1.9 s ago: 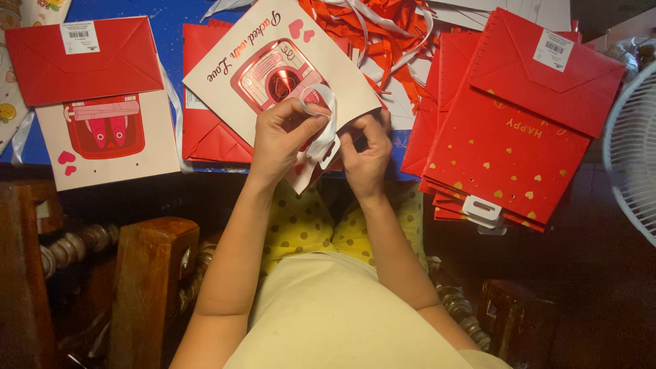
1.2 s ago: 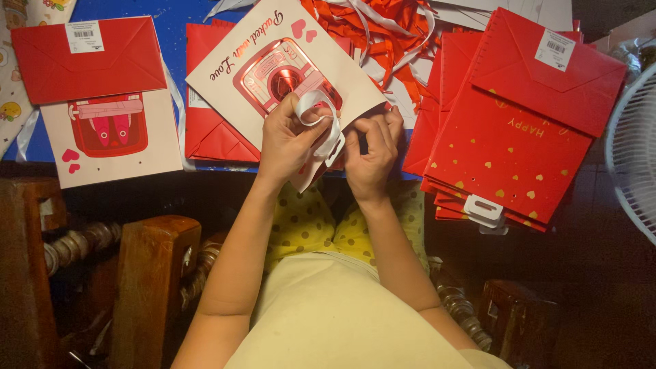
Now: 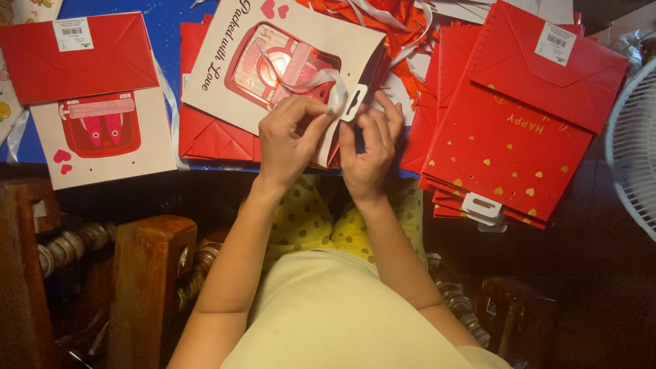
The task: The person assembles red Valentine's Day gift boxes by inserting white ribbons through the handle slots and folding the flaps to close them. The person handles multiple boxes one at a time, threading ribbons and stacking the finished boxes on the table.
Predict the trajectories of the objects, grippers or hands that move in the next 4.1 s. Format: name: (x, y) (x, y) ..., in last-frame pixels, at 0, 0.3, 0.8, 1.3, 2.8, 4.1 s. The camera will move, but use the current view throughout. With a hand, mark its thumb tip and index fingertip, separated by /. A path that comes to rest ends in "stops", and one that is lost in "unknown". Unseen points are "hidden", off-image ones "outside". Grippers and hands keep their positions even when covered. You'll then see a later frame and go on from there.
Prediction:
white 'Packed with Love' gift bag: (282, 70) (280, 63) (282, 68) (283, 68) (286, 69) (323, 68)
white ribbon handle: (320, 84) (308, 80) (289, 82) (285, 77) (294, 85) (244, 64)
left hand: (329, 114)/(324, 112) (318, 105)/(315, 110) (310, 108)/(308, 109) (329, 127)/(320, 107) (318, 110)/(308, 116) (247, 108)/(242, 93)
right hand: (340, 124)/(349, 116) (332, 128)/(345, 109) (325, 134)/(339, 101) (331, 131)/(333, 113) (333, 126)/(342, 122) (376, 129)/(380, 111)

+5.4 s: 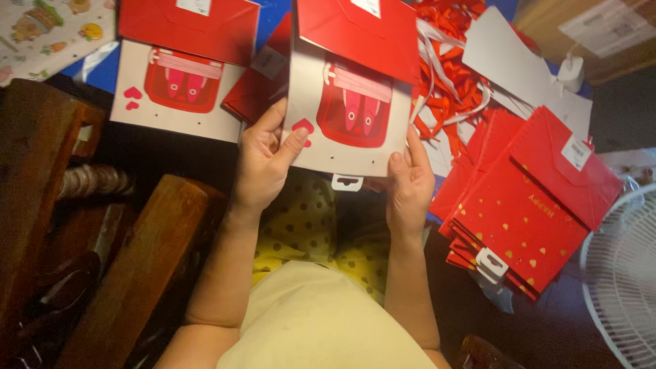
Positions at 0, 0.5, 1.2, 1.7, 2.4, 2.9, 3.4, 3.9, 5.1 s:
white 'Packed with Love' gift bag: (352, 87) (222, 20) (189, 58) stops
red gift bag with gold hearts: (264, 77) (264, 77) (264, 77) (330, 103) (330, 111) (334, 107) (340, 107) (342, 135) (340, 136)
white ribbon handle: hidden (323, 43) (323, 43) (323, 43) (356, 75) (383, 26) hidden hidden hidden
white ribbon handle: hidden (380, 131) (380, 131) (380, 131) (380, 131) (380, 131) (380, 131) (380, 131) (367, 133)
left hand: (307, 129)/(304, 91) (174, 89)/(99, 55) (249, 121)/(239, 95) (288, 146)/(294, 114) (313, 155)/(312, 123) (339, 71)/(350, 17) (330, 142)/(312, 101) (338, 176)/(333, 142) (378, 179)/(382, 163)
right hand: (394, 154)/(406, 124) (286, 82)/(303, 46) (279, 145)/(293, 96) (314, 171)/(326, 132) (375, 144)/(383, 129) (441, 84)/(460, 65) (378, 129)/(390, 108) (391, 173)/(404, 150) (388, 177)/(397, 155)

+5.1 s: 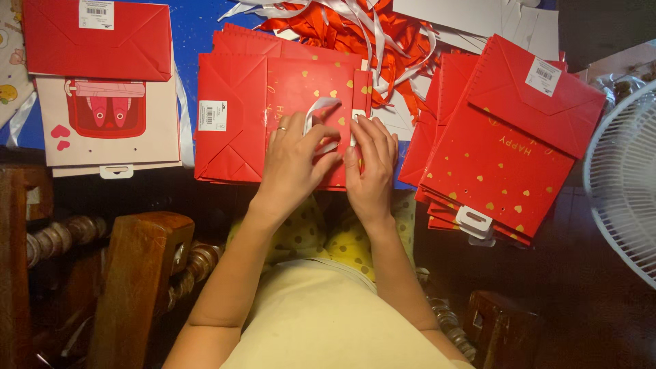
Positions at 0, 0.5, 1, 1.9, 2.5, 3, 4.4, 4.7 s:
white ribbon handle: (318, 108) (305, 105) (304, 108) (304, 109) (304, 109) (309, 110) (307, 96) (305, 106)
left hand: (336, 154)/(333, 136) (316, 132)/(314, 131) (317, 137)/(316, 134) (319, 141)/(316, 136) (317, 140)/(316, 134) (324, 147)/(325, 132) (336, 111)/(317, 80) (333, 100)/(328, 96)
right hand: (349, 148)/(352, 123) (343, 143)/(337, 131) (328, 145)/(333, 137) (332, 145)/(333, 137) (335, 140)/(332, 138) (337, 140)/(341, 132) (341, 136)/(351, 105) (341, 136)/(350, 110)

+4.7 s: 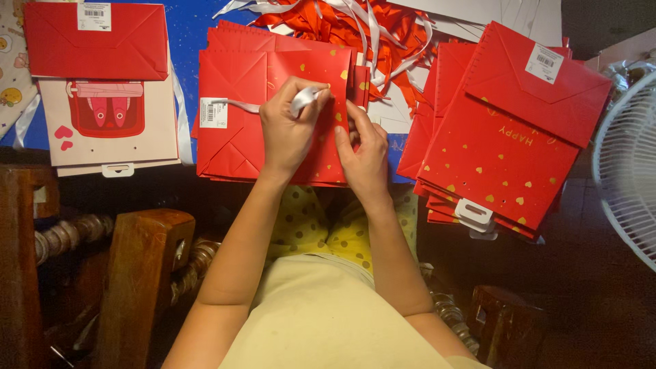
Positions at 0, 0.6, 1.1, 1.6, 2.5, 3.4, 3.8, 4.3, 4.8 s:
white ribbon handle: (301, 99) (289, 105) (282, 102) (280, 105) (298, 103) (309, 71) (314, 62) (320, 52) (320, 52)
left hand: (329, 93)/(323, 88) (318, 100)/(316, 97) (315, 101)/(316, 90) (315, 101)/(314, 97) (323, 104)/(318, 86) (322, 77)/(325, 71) unknown
right hand: (338, 129)/(347, 102) (339, 116)/(337, 99) (328, 101)/(331, 87) (332, 98)/(336, 91) (341, 101)/(341, 95) (367, 93)/(364, 82) (385, 85)/(405, 53) (345, 66)/(347, 37) (365, 95)/(356, 68)

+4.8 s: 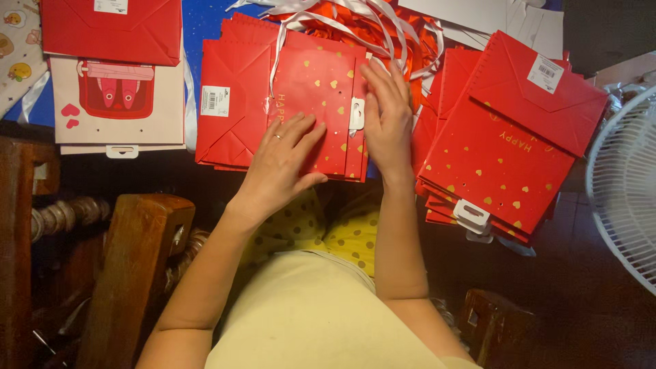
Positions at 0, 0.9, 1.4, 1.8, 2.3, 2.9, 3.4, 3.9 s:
red gift bag with gold hearts: (281, 108) (244, 100) (281, 123) (279, 121) stops
white ribbon handle: hidden hidden (344, 127) (342, 119) (342, 122) (311, 139) (287, 139) (273, 138)
left hand: (322, 180)/(319, 128) (254, 178)/(251, 180) (315, 150)/(315, 130) (345, 128)/(331, 117) (338, 140)/(333, 136) (342, 134)/(335, 111) (332, 116)/(330, 106) (319, 112)/(317, 109)
right hand: (371, 95)/(364, 69) (331, 125)/(324, 116) (378, 115)/(371, 90) (360, 134)/(371, 100) (344, 125)/(343, 101) (342, 131)/(353, 100) (350, 130)/(368, 101) (333, 119)/(335, 102)

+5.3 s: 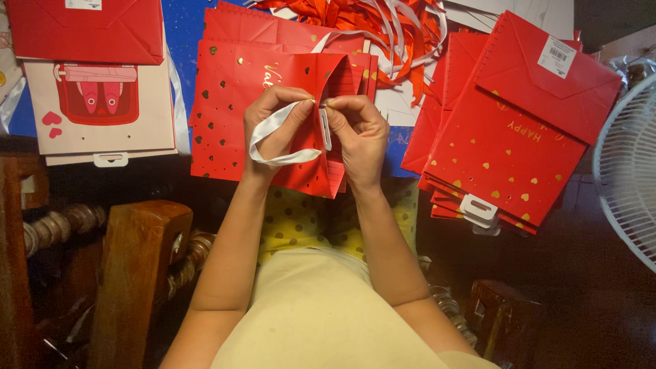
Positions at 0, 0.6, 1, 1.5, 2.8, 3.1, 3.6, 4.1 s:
red gift bag with gold hearts: (272, 117) (270, 116) (271, 117) (277, 116) (266, 101) stops
white ribbon handle: (260, 137) (260, 136) (257, 120) (279, 138) (249, 124) (246, 121) (253, 113) (273, 123)
left hand: (308, 105)/(307, 100) (315, 108)/(314, 97) (311, 105)/(309, 97) (241, 120)/(246, 70) (317, 133)/(315, 126) (309, 134)/(306, 130) (290, 119)/(285, 117) (297, 117)/(298, 108)
right hand: (329, 111)/(333, 104) (331, 105)/(334, 98) (332, 104)/(330, 99) (391, 106)/(366, 83) (331, 137)/(335, 128) (323, 146)/(328, 124) (328, 142)/(330, 124) (334, 137)/(339, 129)

